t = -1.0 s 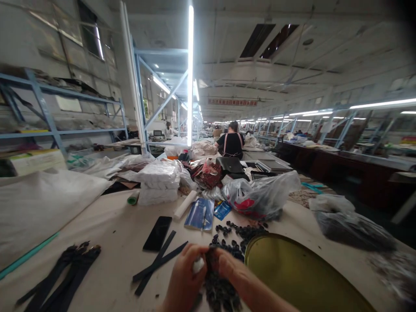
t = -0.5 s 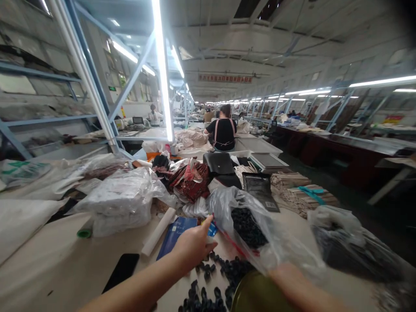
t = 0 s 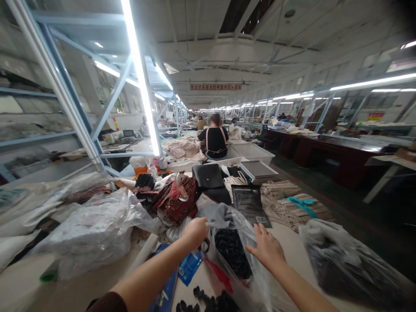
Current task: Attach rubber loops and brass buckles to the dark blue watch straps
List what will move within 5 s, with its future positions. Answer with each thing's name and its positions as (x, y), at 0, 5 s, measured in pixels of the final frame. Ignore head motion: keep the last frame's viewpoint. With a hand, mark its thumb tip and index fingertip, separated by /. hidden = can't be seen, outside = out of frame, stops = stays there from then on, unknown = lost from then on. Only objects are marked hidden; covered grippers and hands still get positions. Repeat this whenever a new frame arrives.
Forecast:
clear plastic bag of dark rubber loops: (233, 251) (240, 233)
left hand: (206, 228)/(207, 229) (197, 237)/(196, 239)
right hand: (252, 244)/(256, 226) (202, 229)/(203, 226)

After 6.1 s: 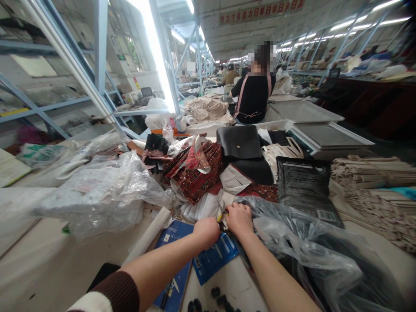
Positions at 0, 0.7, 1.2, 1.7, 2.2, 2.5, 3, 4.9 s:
clear plastic bag of dark rubber loops: (304, 250) (300, 247) (297, 257) stops
yellow-handled pliers: (221, 215) (221, 215) (221, 215) (221, 215) (221, 215) (220, 209) (210, 205) hidden
left hand: (215, 227)/(214, 228) (215, 228)/(213, 229) (213, 231)/(211, 230) (213, 232)/(211, 232) (210, 232)/(210, 232) (206, 230)/(206, 231) (199, 219)/(203, 211) (41, 297)/(54, 268)
right hand: (228, 214)/(228, 211) (227, 214)/(227, 210) (234, 215)/(233, 214) (230, 216)/(232, 218) (234, 221)/(234, 220) (234, 216)/(235, 217) (218, 214)/(221, 215) (217, 231)/(222, 235)

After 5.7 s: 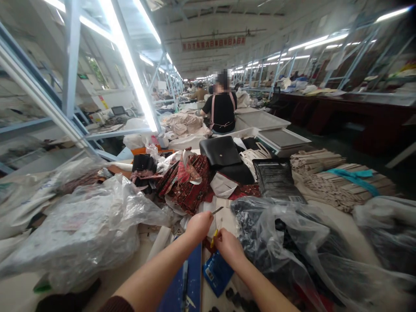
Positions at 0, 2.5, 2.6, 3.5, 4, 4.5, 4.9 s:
flat metal blade: (216, 211) (218, 217) (218, 217) (218, 216) (218, 217) (218, 210) (216, 202)
thin awl with yellow handle: (215, 236) (219, 230) (221, 233) (219, 225) (219, 225) (215, 222) (229, 226)
left hand: (212, 218)/(211, 222) (211, 215)/(212, 215) stops
right hand: (216, 237)/(218, 239) (220, 225)/(217, 228) (220, 226)/(218, 229) (219, 221)/(218, 221) (220, 224)/(220, 225) (215, 224)/(213, 230) (229, 226)/(224, 230)

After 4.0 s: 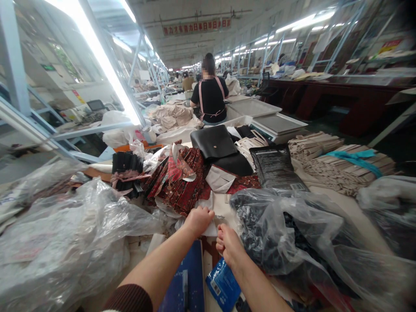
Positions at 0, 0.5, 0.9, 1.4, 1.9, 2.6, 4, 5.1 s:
flat metal blade: (217, 218) (217, 210) (213, 201) (209, 237) outside hidden hidden hidden
thin awl with yellow handle: (220, 226) (215, 224) (233, 226) (241, 263) hidden hidden hidden hidden
left hand: (208, 217)/(210, 216) (208, 214)/(209, 213) (211, 213)/(210, 215) (221, 252)/(215, 258) unknown
right hand: (220, 227)/(221, 229) (215, 229)/(214, 237) (232, 229)/(226, 234) (239, 268)/(238, 283) unknown

